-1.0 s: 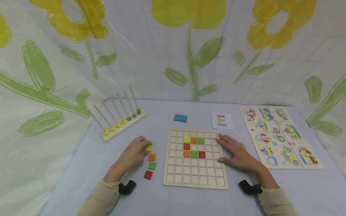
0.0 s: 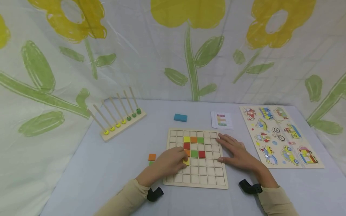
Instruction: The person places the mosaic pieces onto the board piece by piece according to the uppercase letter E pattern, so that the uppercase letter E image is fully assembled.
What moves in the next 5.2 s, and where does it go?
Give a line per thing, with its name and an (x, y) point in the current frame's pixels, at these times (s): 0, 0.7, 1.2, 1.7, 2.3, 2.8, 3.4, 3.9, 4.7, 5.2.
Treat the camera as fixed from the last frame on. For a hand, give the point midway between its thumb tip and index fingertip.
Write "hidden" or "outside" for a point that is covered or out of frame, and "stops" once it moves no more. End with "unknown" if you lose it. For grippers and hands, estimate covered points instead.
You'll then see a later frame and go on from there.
red square mosaic tile: hidden hidden hidden (148, 174) (148, 173) (167, 166) (185, 169) stops
left hand: (184, 164) (185, 164) (162, 163) (148, 173) (148, 174) (168, 168) (185, 171) (186, 171) (164, 156) (146, 157)

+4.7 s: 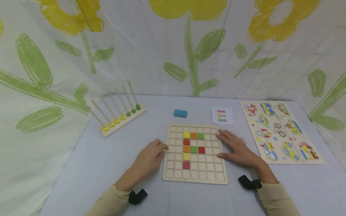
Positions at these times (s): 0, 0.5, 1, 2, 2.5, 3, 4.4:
orange square mosaic tile: (151, 153) (151, 153) (153, 153) (171, 149) (194, 165) stops
left hand: (164, 152) (145, 153) (149, 154) (170, 152) (192, 166) (193, 168) (153, 163)

